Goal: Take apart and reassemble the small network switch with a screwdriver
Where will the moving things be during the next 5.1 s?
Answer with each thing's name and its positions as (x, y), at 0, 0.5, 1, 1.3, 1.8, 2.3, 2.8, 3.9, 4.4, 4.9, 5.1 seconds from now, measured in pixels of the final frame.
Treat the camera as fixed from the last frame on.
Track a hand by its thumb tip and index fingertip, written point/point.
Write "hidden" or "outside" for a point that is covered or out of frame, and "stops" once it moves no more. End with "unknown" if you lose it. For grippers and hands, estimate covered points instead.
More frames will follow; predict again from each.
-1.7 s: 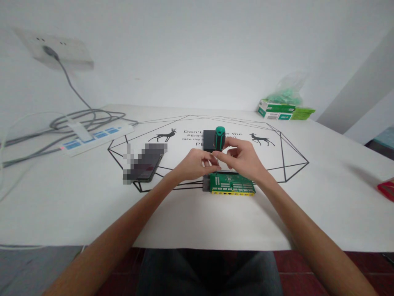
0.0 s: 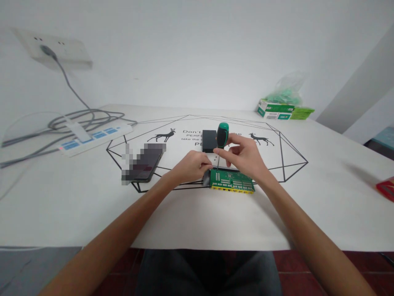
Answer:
green and black screwdriver: (222, 140) (225, 137) (222, 138) (222, 139) (228, 139) (227, 139) (226, 139) (223, 139) (225, 141) (227, 139) (231, 136)
green circuit board with yellow ports: (231, 181) (229, 174) stops
left hand: (211, 166)/(210, 173) (208, 162)/(208, 167) (214, 159)/(219, 158) (214, 159)/(217, 161) (215, 157)/(218, 157) (214, 159)/(218, 161) (215, 160)/(219, 161) (213, 159)/(217, 162) (215, 160)/(217, 161) (215, 160)/(217, 159) (212, 164)/(214, 158)
right hand: (215, 151)/(219, 148) (219, 146)/(223, 145) (219, 146)/(216, 139) (213, 147)/(217, 143) (218, 143)/(221, 139) (216, 145)/(219, 144) (215, 146)/(220, 146) (214, 148)/(218, 147) (214, 149)/(217, 145) (215, 146)/(219, 142) (219, 144)/(222, 137)

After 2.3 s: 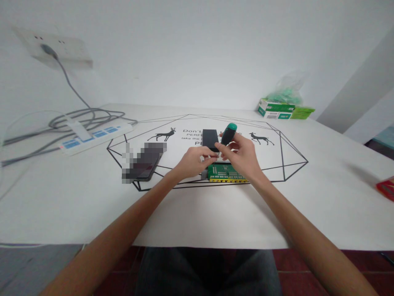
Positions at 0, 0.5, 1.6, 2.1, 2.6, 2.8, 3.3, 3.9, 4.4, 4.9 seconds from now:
green and black screwdriver: (227, 138) (226, 138) (223, 138) (225, 140) (227, 138) (231, 135) (236, 133) (247, 148) (244, 151) (240, 151)
left hand: (214, 159)/(218, 160) (215, 159)/(219, 160) (213, 158)/(217, 161) (215, 159)/(217, 160) (215, 159)/(217, 158) (212, 164)/(214, 158) (199, 152)/(200, 153) (190, 151)/(194, 152) (217, 181)/(214, 164) (216, 185)/(212, 166)
right hand: (216, 145)/(219, 143) (215, 145)/(220, 145) (214, 148)/(218, 146) (214, 148)/(217, 144) (215, 146)/(219, 141) (219, 143)/(222, 137) (223, 138)/(228, 134) (243, 151)/(246, 144) (240, 155)/(241, 148) (239, 155)/(238, 149)

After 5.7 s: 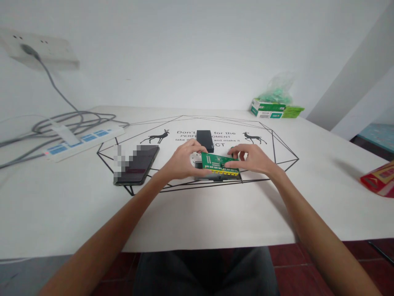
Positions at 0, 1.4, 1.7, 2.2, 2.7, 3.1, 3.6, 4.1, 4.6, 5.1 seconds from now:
green circuit board with yellow ports: (220, 165) (214, 149) (214, 146) (214, 147) (215, 145) (213, 153) stops
left hand: (210, 171)/(207, 156) (197, 156)/(201, 139) (194, 154)/(198, 134) (200, 156)/(199, 138) (198, 140)/(194, 156) (200, 137)/(190, 161) (198, 134)/(199, 157) (196, 133)/(202, 154) (198, 136)/(195, 158) (203, 139)/(192, 161)
right hand: (225, 164)/(228, 158) (226, 158)/(230, 142) (225, 156)/(231, 140) (225, 156)/(229, 138) (232, 142)/(230, 149) (230, 139)/(239, 160) (232, 136)/(237, 156) (240, 130)/(237, 154) (240, 128)/(237, 153) (230, 138)/(235, 158)

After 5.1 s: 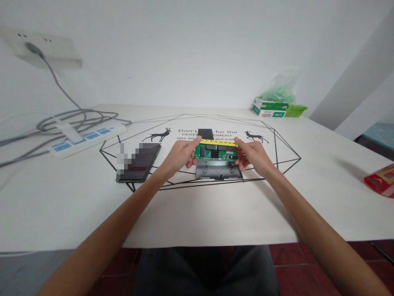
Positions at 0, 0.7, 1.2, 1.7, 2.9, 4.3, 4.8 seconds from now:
green circuit board with yellow ports: (216, 150) (217, 144) (219, 147) (216, 145) (219, 167) (221, 171) (222, 171)
left hand: (205, 137)/(194, 159) (201, 142)/(201, 152) (205, 160)/(202, 139) (202, 155)/(200, 138) (207, 178)/(204, 160) (211, 184)/(207, 163) (213, 170)/(209, 159)
right hand: (232, 137)/(237, 157) (234, 141)/(233, 145) (236, 153)/(237, 138) (231, 154)/(233, 134) (227, 176)/(228, 162) (228, 182)/(228, 164) (244, 143)/(248, 148)

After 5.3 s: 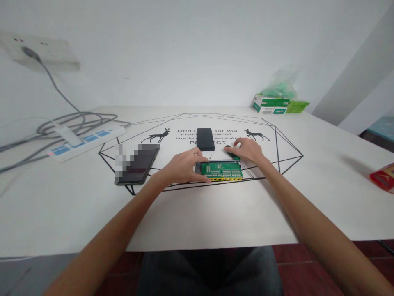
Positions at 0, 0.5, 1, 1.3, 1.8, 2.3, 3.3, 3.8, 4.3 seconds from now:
green and black screwdriver: (234, 155) (232, 150) (232, 149) (232, 150) (232, 150) (233, 150) (233, 150) (233, 149) (258, 134)
left hand: (212, 184)/(208, 164) (211, 184)/(207, 166) (212, 183)/(208, 166) (212, 184)/(207, 166) (212, 184)/(207, 166) (211, 183)/(208, 165) (211, 183)/(207, 166) (212, 183)/(208, 164) (196, 153)/(195, 154)
right hand: (224, 148)/(234, 148) (226, 150)/(230, 151) (227, 150)/(231, 151) (226, 150)/(231, 151) (227, 150)/(231, 151) (227, 150)/(232, 152) (227, 150)/(231, 151) (227, 150)/(231, 152) (253, 125)/(255, 126)

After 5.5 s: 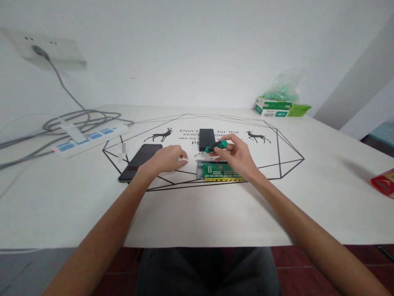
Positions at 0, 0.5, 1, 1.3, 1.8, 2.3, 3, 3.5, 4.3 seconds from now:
green and black screwdriver: (214, 147) (216, 147) (216, 146) (220, 142) (222, 141) (221, 142) (220, 142) (221, 142) (223, 140)
left hand: (186, 161)/(186, 159) (187, 160)/(187, 157) (189, 159)/(188, 156) (194, 156)/(193, 154) (192, 153)/(191, 154) stops
right hand: (214, 149)/(222, 144) (215, 148)/(223, 143) (217, 147)/(224, 143) (224, 139)/(231, 139) (225, 138)/(233, 138) (225, 138)/(233, 138) (223, 140)/(230, 140) (224, 140)/(231, 140) (226, 138)/(234, 137)

